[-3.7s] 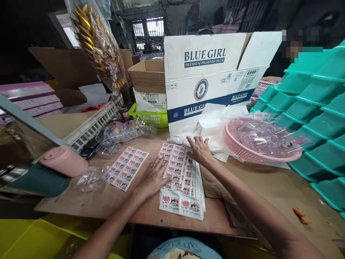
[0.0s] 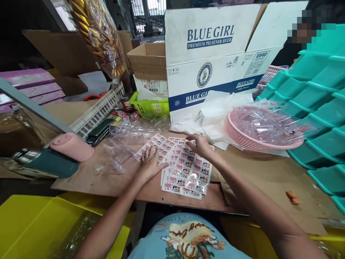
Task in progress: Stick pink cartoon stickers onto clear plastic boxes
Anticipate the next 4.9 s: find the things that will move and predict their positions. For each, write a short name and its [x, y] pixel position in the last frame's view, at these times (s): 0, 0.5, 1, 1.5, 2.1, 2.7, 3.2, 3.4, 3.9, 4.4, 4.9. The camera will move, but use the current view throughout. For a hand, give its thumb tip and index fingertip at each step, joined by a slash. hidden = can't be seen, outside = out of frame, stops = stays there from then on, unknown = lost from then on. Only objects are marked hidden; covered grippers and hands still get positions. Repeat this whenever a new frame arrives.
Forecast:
pink cartoon sticker sheet: [156, 150] [182, 150] [191, 143] [186, 163] [181, 166] [182, 167] [160, 149] [160, 149] [182, 161] stops
clear plastic box: hidden hidden hidden hidden hidden hidden hidden hidden hidden [156, 127] [177, 140]
pink cartoon sticker: hidden hidden hidden hidden [184, 142] [190, 141] [186, 141] [188, 140] [192, 142] [196, 133] [193, 122]
left hand: [166, 161]/[159, 148] [177, 161]/[188, 156] [169, 152]/[170, 140] [184, 162]/[185, 160] [179, 147]/[178, 146] [179, 148]/[179, 148] [184, 136]/[187, 136] [183, 139]/[186, 137] [179, 156]/[176, 142] [157, 122]/[160, 123] [172, 133]/[175, 134]
right hand: [190, 141]/[188, 139] [197, 142]/[189, 146] [199, 145]/[197, 144] [192, 144]/[191, 137] [185, 142]/[184, 142] [192, 135]/[192, 139] [195, 142]/[192, 139] [195, 141]/[192, 142] [197, 151]/[195, 144] [198, 153]/[198, 139] [182, 152]/[191, 121]

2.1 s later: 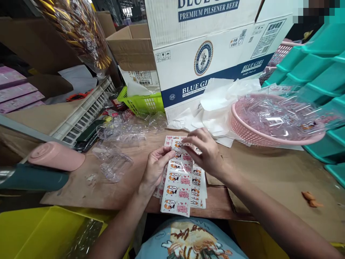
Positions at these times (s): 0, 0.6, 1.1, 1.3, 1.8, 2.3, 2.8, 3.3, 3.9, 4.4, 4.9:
pink cartoon sticker sheet: [179, 178] [181, 178] [152, 157] [152, 157] [180, 166] [178, 163] stops
clear plastic box: hidden hidden hidden hidden hidden [149, 127] [173, 143] [166, 155] [181, 162] [183, 158] [182, 158]
clear plastic box: hidden hidden hidden hidden hidden hidden [184, 145] [200, 140] stops
pink cartoon sticker: [182, 146] [189, 143] [184, 145] [186, 142] [192, 144] [196, 133] [191, 120] [188, 117] [187, 159] stops
left hand: [176, 153]/[175, 150] [176, 152]/[176, 150] [181, 138]/[184, 138] [180, 142]/[184, 139] [177, 160]/[173, 143] [150, 122]/[153, 122] [167, 135]/[171, 136] [168, 153]/[168, 144] [184, 164]/[181, 154] [187, 164]/[185, 157] [186, 164]/[184, 154]
right hand: [182, 146]/[181, 146] [191, 136]/[191, 141] [194, 146]/[191, 142] [195, 144]/[191, 144] [197, 155]/[195, 146] [199, 156]/[198, 140] [180, 155]/[188, 120] [192, 148]/[190, 126] [198, 161]/[198, 165] [194, 161]/[195, 166] [190, 160]/[194, 167]

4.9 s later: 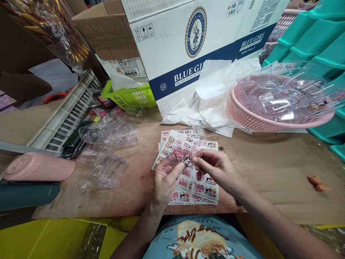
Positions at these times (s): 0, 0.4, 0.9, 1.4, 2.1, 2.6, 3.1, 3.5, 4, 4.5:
pink cartoon sticker sheet: [175, 160] [175, 160] [175, 160] [175, 160] [183, 162] [176, 157] [186, 170] [195, 176] [192, 179] [192, 168]
clear plastic box: [181, 158] [179, 158] [178, 156] [178, 154] [279, 158] stops
pink cartoon sticker: [183, 157] [183, 157] [181, 157] [182, 157] [275, 158] [276, 163] stops
pink cartoon sticker: hidden hidden hidden hidden hidden hidden hidden hidden [176, 151] [193, 137]
left hand: [185, 163]/[182, 152] [185, 164]/[181, 155] [186, 164]/[182, 155] [183, 161]/[181, 158] [183, 149]/[179, 137] [167, 150]/[165, 145] [171, 148]/[170, 146] [173, 156]/[176, 155] [169, 159]/[169, 157] [167, 159]/[169, 154]
right hand: [189, 159]/[195, 166] [190, 158]/[195, 166] [189, 157]/[194, 166] [193, 160]/[198, 166] [274, 159]/[287, 144] [182, 134]/[180, 119] [179, 142]/[175, 141] [174, 153]/[173, 157] [175, 156]/[176, 157] [194, 139]/[193, 142]

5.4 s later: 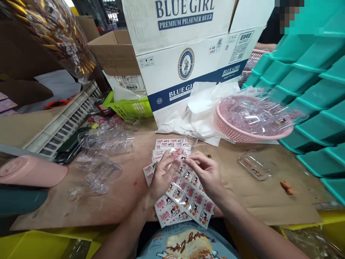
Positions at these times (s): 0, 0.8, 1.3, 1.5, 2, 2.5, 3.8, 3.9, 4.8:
clear plastic box: [188, 142] [199, 147] [179, 159] [182, 159] stops
pink cartoon sticker: [180, 155] [223, 119] [191, 158] [189, 162] [187, 162] stops
left hand: [178, 158]/[180, 150] [196, 144]/[205, 151] [187, 163]/[187, 155] [189, 167]/[189, 161] [189, 169]/[190, 161] [189, 168]/[190, 158] [189, 165]/[189, 160] stops
right hand: [190, 159]/[188, 161] [199, 157]/[215, 124] [210, 171]/[198, 162] [205, 176]/[195, 170] [202, 175]/[193, 168] [199, 173]/[193, 168] [199, 170]/[191, 165] [199, 170]/[191, 165] [195, 169]/[189, 165]

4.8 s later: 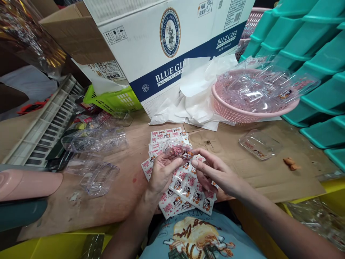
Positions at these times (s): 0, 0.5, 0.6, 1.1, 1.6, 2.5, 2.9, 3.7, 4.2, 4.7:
pink cartoon sticker sheet: [191, 184] [191, 184] [191, 184] [191, 184] [194, 181] [186, 171] [184, 166] [180, 167] stops
clear plastic box: [177, 150] [174, 150] [175, 150] [177, 149] [234, 143] [234, 146] stops
clear plastic box: [100, 179] [100, 179] [100, 179] [100, 179] [100, 179] [100, 179] [100, 179] [100, 179] [100, 178] [124, 161]
pink cartoon sticker: [181, 153] [180, 153] [181, 153] [182, 150] [232, 147] [232, 150] stops
pink cartoon sticker: hidden hidden hidden hidden hidden hidden [173, 155] [170, 148] [161, 153] [128, 140]
left hand: [185, 159]/[183, 151] [177, 152]/[182, 149] [178, 153]/[183, 149] [178, 155]/[179, 151] [188, 163]/[181, 147] [170, 162]/[169, 158] [170, 161]/[172, 155] [171, 153]/[177, 147] [96, 176]/[100, 163] [123, 174]/[99, 153]
right hand: [192, 162]/[186, 156] [189, 159]/[188, 160] [189, 159]/[188, 160] [196, 172]/[187, 149] [233, 158]/[242, 137] [183, 143]/[188, 150] [171, 158]/[169, 158] [184, 150]/[180, 147] [168, 169]/[159, 153] [135, 162]/[124, 142]

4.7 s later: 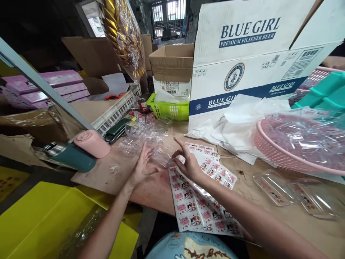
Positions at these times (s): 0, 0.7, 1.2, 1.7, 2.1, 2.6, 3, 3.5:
clear plastic box: [162, 155] [187, 167] [197, 166] [202, 170] [204, 169] [204, 169] [203, 169] [198, 169]
clear plastic box: [153, 149] [165, 150] stops
pink cartoon sticker: [176, 140] [194, 135] [215, 168] [210, 173] [209, 172] [208, 171] [207, 171] [204, 170]
left hand: [161, 164]/[149, 141] [199, 170]/[195, 174] [206, 168]/[205, 161] [211, 176]/[208, 169] [213, 176]/[213, 169] [212, 175]/[213, 170] [211, 175]/[211, 170] [202, 166]/[206, 164]
right hand: [174, 159]/[174, 140] [203, 161]/[198, 135] [232, 197]/[219, 173] [227, 197]/[213, 176] [225, 194]/[210, 176] [222, 190]/[209, 175] [219, 187]/[209, 175] [217, 189]/[218, 172]

